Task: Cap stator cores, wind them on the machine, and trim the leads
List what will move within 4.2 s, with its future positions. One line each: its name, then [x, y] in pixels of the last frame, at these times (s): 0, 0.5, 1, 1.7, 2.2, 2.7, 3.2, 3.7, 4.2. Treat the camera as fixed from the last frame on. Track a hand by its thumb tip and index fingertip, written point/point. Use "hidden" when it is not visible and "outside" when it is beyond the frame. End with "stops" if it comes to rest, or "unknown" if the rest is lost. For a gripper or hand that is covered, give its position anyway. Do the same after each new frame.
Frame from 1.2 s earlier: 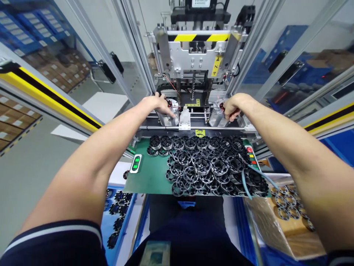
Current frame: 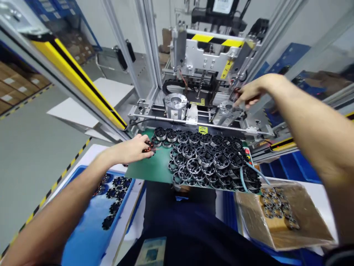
copper-wound stator: [149, 147] [152, 155] [148, 155] stops
copper-wound stator: [238, 95] [164, 153] stops
steel stator core with black caps: hidden hidden hidden [111, 225] [107, 225] [143, 249] [188, 230] [176, 220] [166, 218]
steel stator core with black caps: hidden hidden hidden [118, 210] [114, 212] [156, 222] [213, 210] [197, 201] [187, 202]
left hand: [155, 154]/[146, 158] [154, 162]/[151, 158] [133, 175]/[134, 163] [112, 224]/[113, 215] [107, 221]/[113, 215] [143, 240]/[151, 231] [197, 223]/[199, 218] [187, 219]/[193, 201] [177, 222]/[180, 204]
right hand: [224, 93]/[235, 99] [163, 167]/[167, 160] unknown

